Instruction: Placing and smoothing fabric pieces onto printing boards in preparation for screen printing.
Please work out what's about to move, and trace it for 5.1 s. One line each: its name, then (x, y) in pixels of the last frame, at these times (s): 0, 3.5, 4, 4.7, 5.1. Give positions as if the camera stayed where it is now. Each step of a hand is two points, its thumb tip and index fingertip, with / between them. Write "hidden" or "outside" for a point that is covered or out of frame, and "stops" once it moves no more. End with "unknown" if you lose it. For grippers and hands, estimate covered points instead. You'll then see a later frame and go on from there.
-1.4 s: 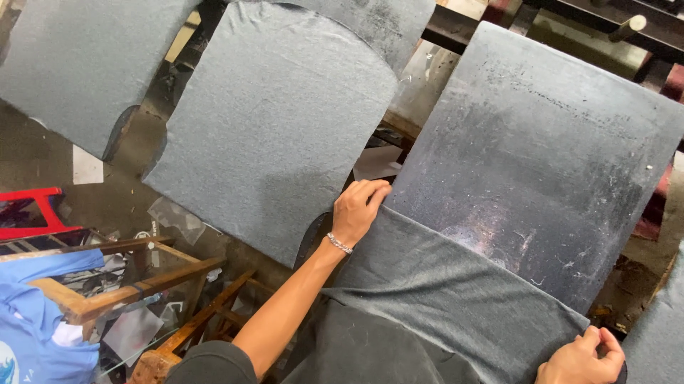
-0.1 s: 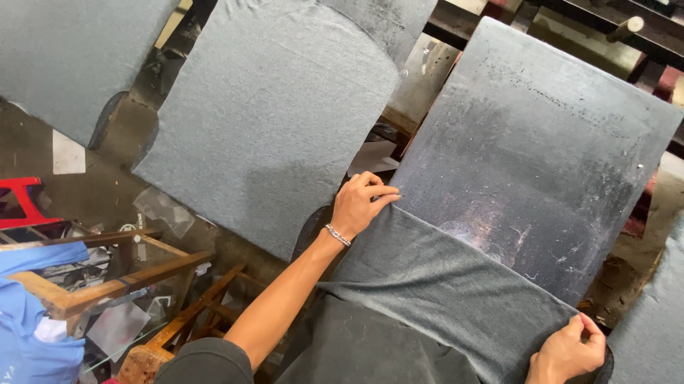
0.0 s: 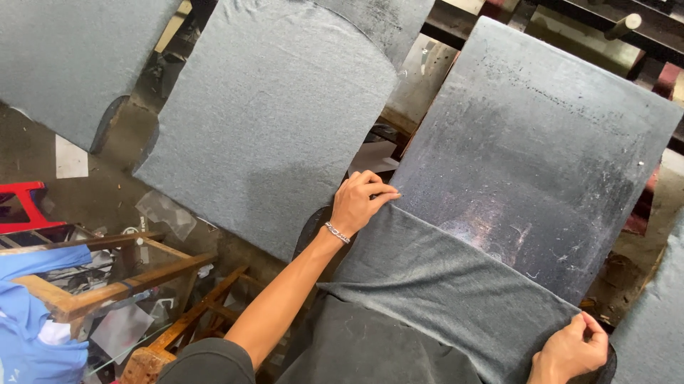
grey fabric shirt panel: (454, 295) (391, 248) (386, 247) (453, 287) (445, 292)
left hand: (397, 196)/(395, 193) (399, 197)/(400, 197) (391, 191)/(395, 193) (381, 218)/(364, 208) (349, 283)/(313, 267)

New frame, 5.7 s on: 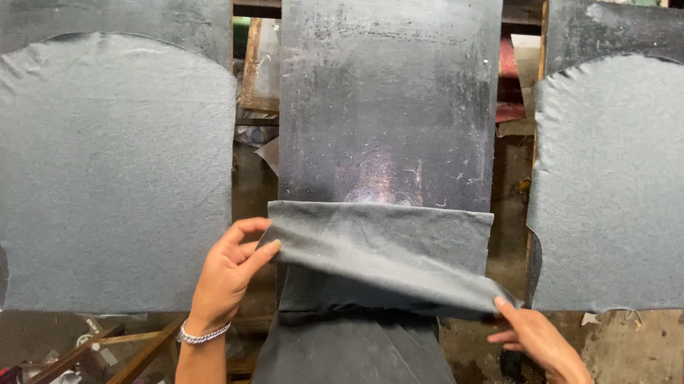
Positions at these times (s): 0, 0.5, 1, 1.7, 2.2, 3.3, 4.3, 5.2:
grey fabric shirt panel: (379, 259) (388, 226) (385, 205) (385, 203) (385, 194) (384, 188) (380, 178) (380, 178)
left hand: (276, 245)/(273, 230) (268, 147)/(275, 131) (273, 72)/(274, 57) (300, 96)/(293, 93) (276, 62)/(272, 69) (366, 90)/(358, 54) (339, 140)/(326, 105) (337, 180)/(326, 150)
right hand: (496, 296)/(491, 319) (545, 188)/(534, 190) (513, 92)/(505, 107) (477, 110)/(481, 95) (496, 63)/(497, 71) (414, 82)/(433, 49) (416, 141)/(428, 122) (434, 201)/(479, 193)

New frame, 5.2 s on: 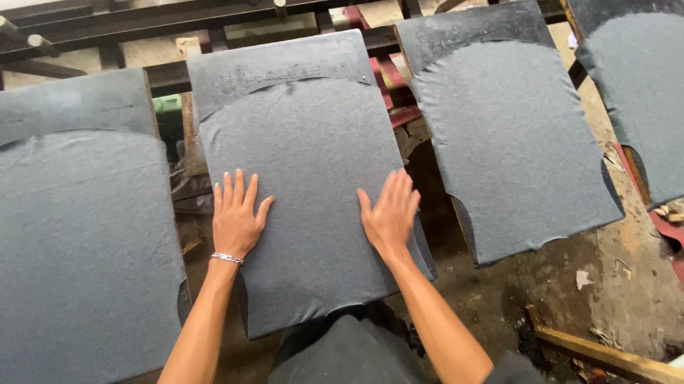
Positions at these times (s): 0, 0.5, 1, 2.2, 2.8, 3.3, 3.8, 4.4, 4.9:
left hand: (272, 198)/(255, 176) (335, 246)/(321, 221) (268, 352)/(256, 340) outside outside (9, 222)/outside outside outside outside
right hand: (361, 193)/(394, 175) (344, 216)/(360, 190) (278, 343)/(280, 296) (180, 287)/(191, 264) (165, 258)/(174, 269) (50, 237)/(53, 203) (8, 240)/(1, 198) (93, 294)/(116, 267) outside

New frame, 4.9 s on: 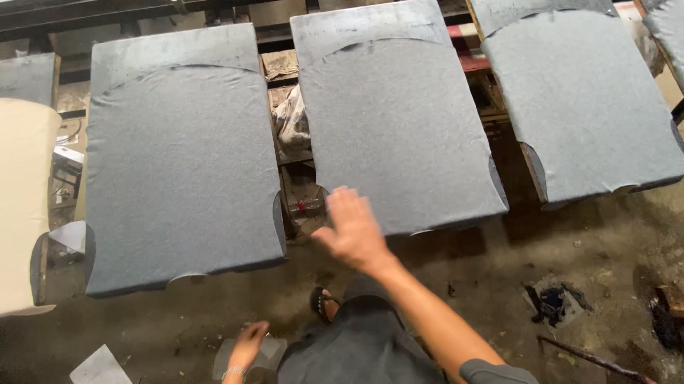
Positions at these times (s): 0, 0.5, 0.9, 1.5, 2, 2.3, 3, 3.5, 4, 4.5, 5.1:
left hand: (265, 327)/(268, 327) (288, 359)/(291, 350) (257, 325)/(259, 322) (287, 340)/(290, 341) (272, 338)/(275, 340) (281, 338)/(284, 340) (287, 318)/(289, 318) (347, 275)/(329, 252) (367, 224)/(364, 235) (358, 163)/(364, 173) (353, 272)/(343, 280)
right hand: (321, 229)/(337, 212) (341, 236)/(367, 204) (348, 245)/(371, 214) (360, 234)/(380, 207) (372, 209)/(398, 190) (374, 202)/(398, 183) (372, 219)/(395, 195) (440, 232)/(433, 233) (492, 216)/(490, 221) (500, 141)/(501, 143) (500, 197)/(497, 209)

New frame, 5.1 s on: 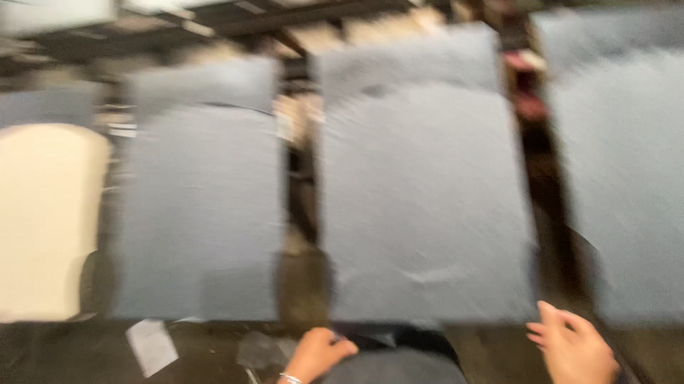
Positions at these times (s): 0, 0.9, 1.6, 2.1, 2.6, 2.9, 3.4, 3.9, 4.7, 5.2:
left hand: (353, 350)/(342, 353) outside/(300, 375) (310, 369)/(313, 354) unknown
right hand: (544, 312)/(538, 324) (382, 280)/(403, 250) (401, 279)/(432, 250) outside outside (624, 193)/(682, 180) (678, 160)/outside (407, 229)/(435, 192) (198, 285)/(220, 244) (108, 287)/(124, 244)

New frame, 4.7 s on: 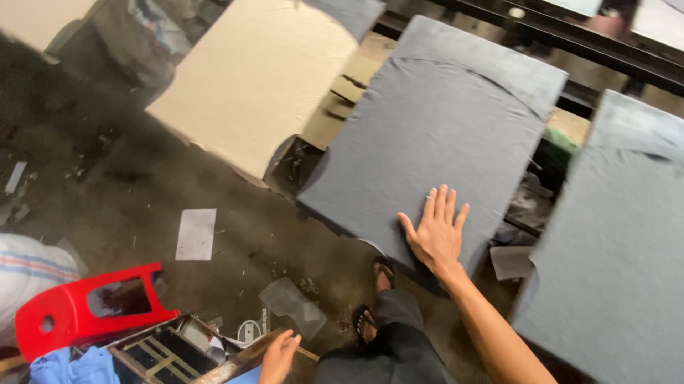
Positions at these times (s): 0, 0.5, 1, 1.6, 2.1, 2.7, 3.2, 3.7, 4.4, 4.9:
grey fabric shirt panel: (425, 171) (425, 171) (435, 163) (431, 143) (429, 155) (416, 162) stops
left hand: (299, 338)/(294, 333) (291, 276)/(284, 270) (316, 211)/(320, 199) (327, 201)/(322, 199) (303, 220)/(297, 220) (240, 237)/(241, 245) (188, 276)/(193, 281) (212, 228)/(215, 235) (291, 174)/(293, 183) (421, 102)/(415, 79)
right hand: (400, 216)/(433, 192) (324, 169)/(354, 141) (350, 199)/(376, 167) (402, 164)/(437, 145) (313, 167)/(342, 141) (307, 161)/(349, 154) (330, 132)/(375, 134) (320, 106)/(363, 103) (377, 150)/(404, 137) (466, 131)/(495, 116)

